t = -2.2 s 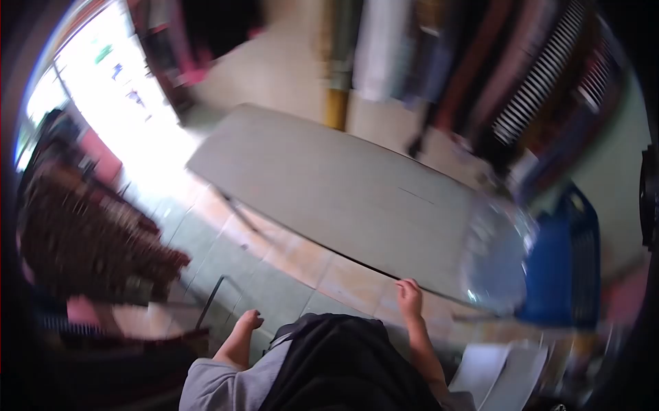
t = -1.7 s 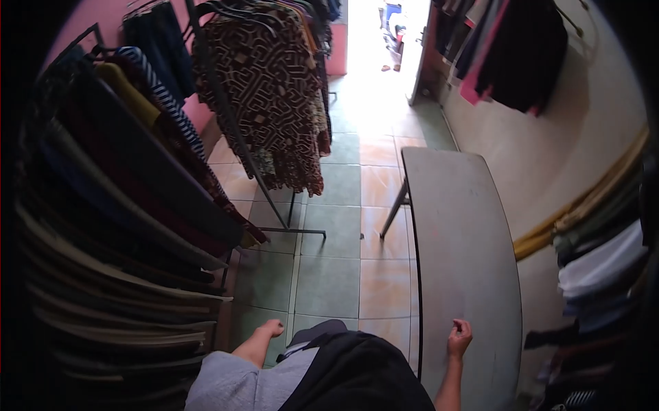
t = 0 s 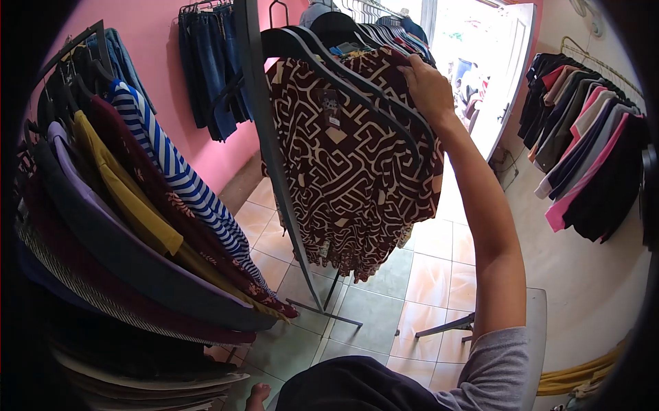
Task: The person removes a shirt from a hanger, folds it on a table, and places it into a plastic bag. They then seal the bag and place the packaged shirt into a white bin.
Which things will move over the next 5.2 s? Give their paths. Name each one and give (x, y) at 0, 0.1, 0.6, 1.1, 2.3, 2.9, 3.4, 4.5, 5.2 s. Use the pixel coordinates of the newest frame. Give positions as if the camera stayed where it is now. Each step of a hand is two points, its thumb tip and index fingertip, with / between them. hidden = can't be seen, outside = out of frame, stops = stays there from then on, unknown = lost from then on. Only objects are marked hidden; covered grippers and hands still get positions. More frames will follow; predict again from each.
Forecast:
maroon geometric-print shirt: (348, 164) (348, 164) (352, 189) (400, 271) outside outside outside outside outside
black plastic hanger: (336, 26) (326, 26) (311, 78) (418, 223) hidden outside outside outside outside
left hand: (272, 387)/(269, 386) (273, 385)/(270, 384) (278, 372)/(275, 369) (330, 320)/(333, 314) outside outside/(520, 409) (531, 407)/(533, 400) (468, 402)/(471, 398) (433, 399)/(446, 378)
right hand: (404, 66)/(410, 63) (393, 62)/(399, 56) (375, 104)/(379, 96) (459, 274)/(463, 268) unknown

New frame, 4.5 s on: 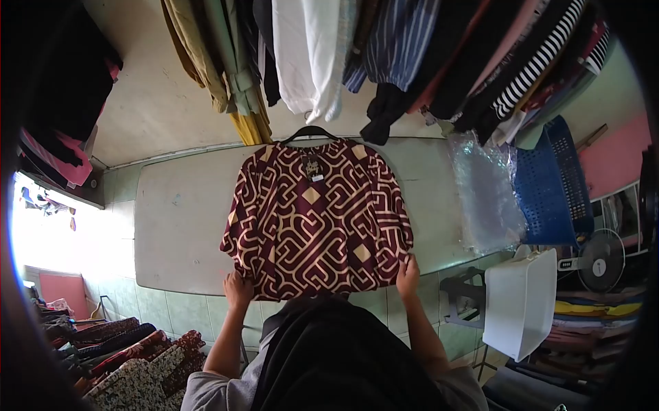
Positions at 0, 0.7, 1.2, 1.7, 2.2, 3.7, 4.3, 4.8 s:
left hand: (245, 276)/(240, 272) (256, 304)/(230, 296) (230, 302)/(224, 294) (245, 236)/(225, 224) (307, 276)/(307, 271) (313, 297)/(318, 282) (312, 264)/(315, 249) (318, 252)/(321, 234)
right hand: (403, 260)/(407, 255) (402, 285)/(420, 276) (422, 281)/(422, 275) (401, 215)/(414, 201) (363, 268)/(362, 261) (368, 279)/(363, 267) (361, 266)/(361, 245) (366, 259)/(365, 243)

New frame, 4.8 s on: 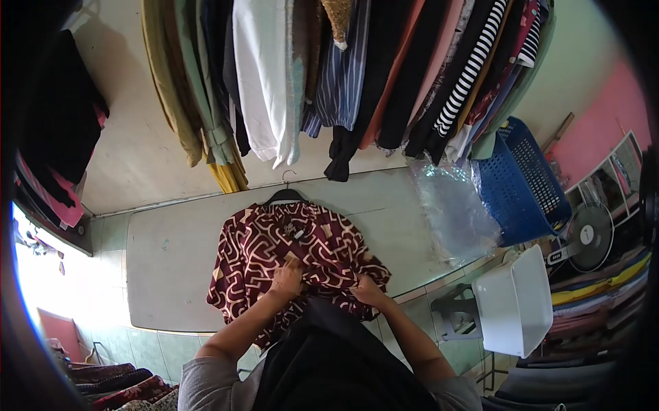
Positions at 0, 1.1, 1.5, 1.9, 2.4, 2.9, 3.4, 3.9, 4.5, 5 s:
maroon geometric-print shirt: (297, 255) (296, 263) (292, 264) (291, 274) (296, 281) (321, 299) (333, 290) (309, 284) (213, 289) (221, 279)
maroon geometric-print trousers: hidden hidden hidden hidden hidden hidden hidden (411, 300) (365, 283) (344, 275)
black plastic hanger: (287, 194) (295, 209) (296, 215) (300, 228) (309, 237) (307, 248) hidden hidden (416, 236) (385, 220)
left hand: (300, 284)/(301, 268) (329, 269)/(331, 257) (324, 281)/(331, 263) (326, 295)/(335, 274) (335, 272)/(325, 262) (337, 274)/(334, 273) (315, 221)/(316, 217) (147, 198)/(153, 197) (84, 185)/(88, 179) (212, 260)/(188, 243)
right hand: (343, 283)/(341, 271) (331, 282)/(331, 271) (334, 267)/(332, 249) (343, 287)/(341, 276) (343, 306)/(340, 287) (356, 322)/(352, 304) (376, 328)/(373, 311) (416, 311)/(416, 302) (440, 285)/(437, 279) (420, 280)/(422, 271)

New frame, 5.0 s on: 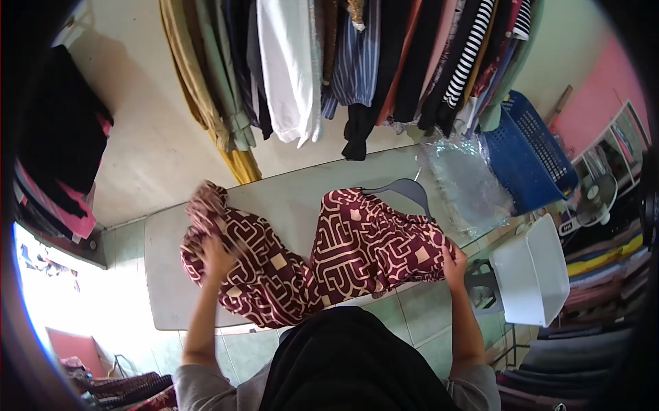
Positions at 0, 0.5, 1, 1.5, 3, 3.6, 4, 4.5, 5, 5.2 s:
maroon geometric-print shirt: (247, 267) (215, 268) (202, 270) (197, 275) stops
maroon geometric-print trousers: (371, 249) (368, 252) (373, 253) (361, 262) (350, 291) (335, 291) (306, 303) (339, 310) (327, 338) (325, 366)
black plastic hanger: (408, 188) (419, 197) (407, 198) (376, 207) (381, 220) (386, 237) (354, 262) (379, 270) (314, 312) (280, 335)
left hand: (237, 248)/(210, 235) (198, 271)/(198, 260) (195, 280)/(184, 264) (274, 238)/(263, 218) (334, 268)/(331, 257) (304, 272)/(305, 266) (298, 280)/(283, 265) (337, 285)/(324, 277) (299, 343)/(289, 345) (303, 374)/(289, 376)
right hand: (444, 246)/(444, 237) (450, 258)/(451, 249) (446, 255)/(447, 246) (432, 257)/(431, 247) (391, 254)/(392, 247) (386, 233)/(380, 231) (389, 271)/(379, 281) (416, 272)/(407, 283) (411, 274)/(401, 268) (377, 276)/(364, 269)

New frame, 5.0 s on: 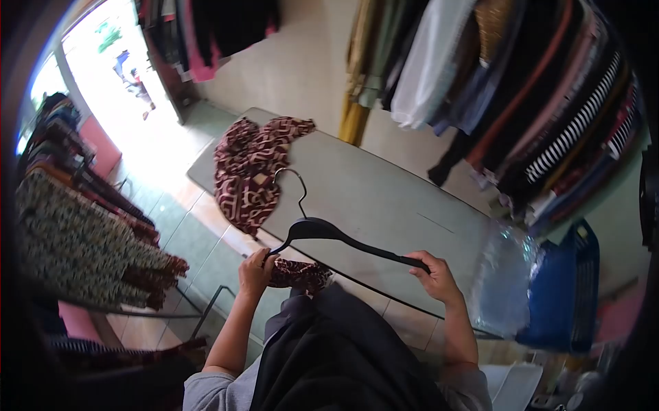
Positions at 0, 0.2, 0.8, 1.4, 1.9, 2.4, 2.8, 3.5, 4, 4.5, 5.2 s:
maroon geometric-print trousers: (299, 275) (273, 294) (217, 335) hidden hidden (139, 303) (162, 271) (281, 256) (299, 193) (405, 125) (350, 199)
black plastic hanger: (315, 228) (279, 209) (42, 225) hidden hidden hidden hidden hidden hidden hidden hidden
left hand: (276, 256)/(268, 252) (252, 282)/(241, 273) (206, 321)/(204, 320) (160, 325)/(164, 325) (153, 322)/(155, 321) (137, 288)/(133, 281) (138, 249)/(133, 241) (269, 250)/(274, 240) (263, 83)/(275, 86) (244, 27)/(247, 15) (252, 176)/(261, 176)
right hand: (408, 268)/(405, 257) (384, 239)/(380, 228) (118, 181)/(110, 173) unknown

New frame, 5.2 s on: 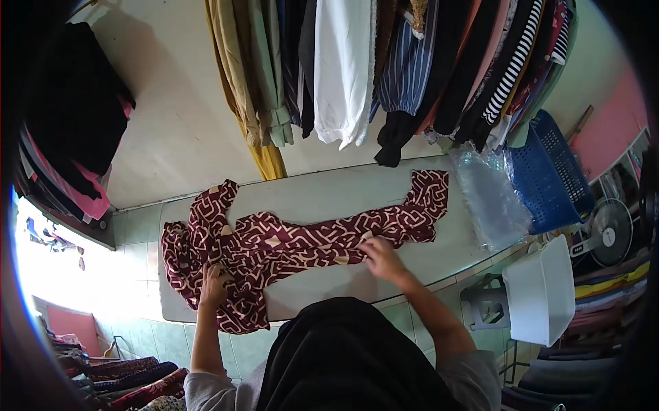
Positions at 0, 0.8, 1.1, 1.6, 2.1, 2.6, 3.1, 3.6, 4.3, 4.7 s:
maroon geometric-print trousers: (324, 241) (328, 254) (335, 234) (360, 151) (321, 241) (313, 243) (319, 247) (325, 243) (339, 242) (358, 225)
left hand: (223, 284)/(230, 278) (207, 221)/(201, 218) (214, 189)/(210, 188) (142, 159)/(139, 152) (204, 300)/(206, 295) (215, 313)/(216, 309) (220, 311)/(221, 303) (263, 259)/(245, 243) (235, 236)/(232, 222) (196, 263)/(196, 253)
right hand: (368, 260)/(361, 244) (363, 282)/(363, 272) (396, 252)/(398, 236) (517, 151)/(517, 140) (475, 247)/(473, 241) (488, 208)/(485, 204) (468, 245)/(466, 233) (402, 176)/(400, 169) (440, 170)/(436, 164) (484, 187)/(480, 179)

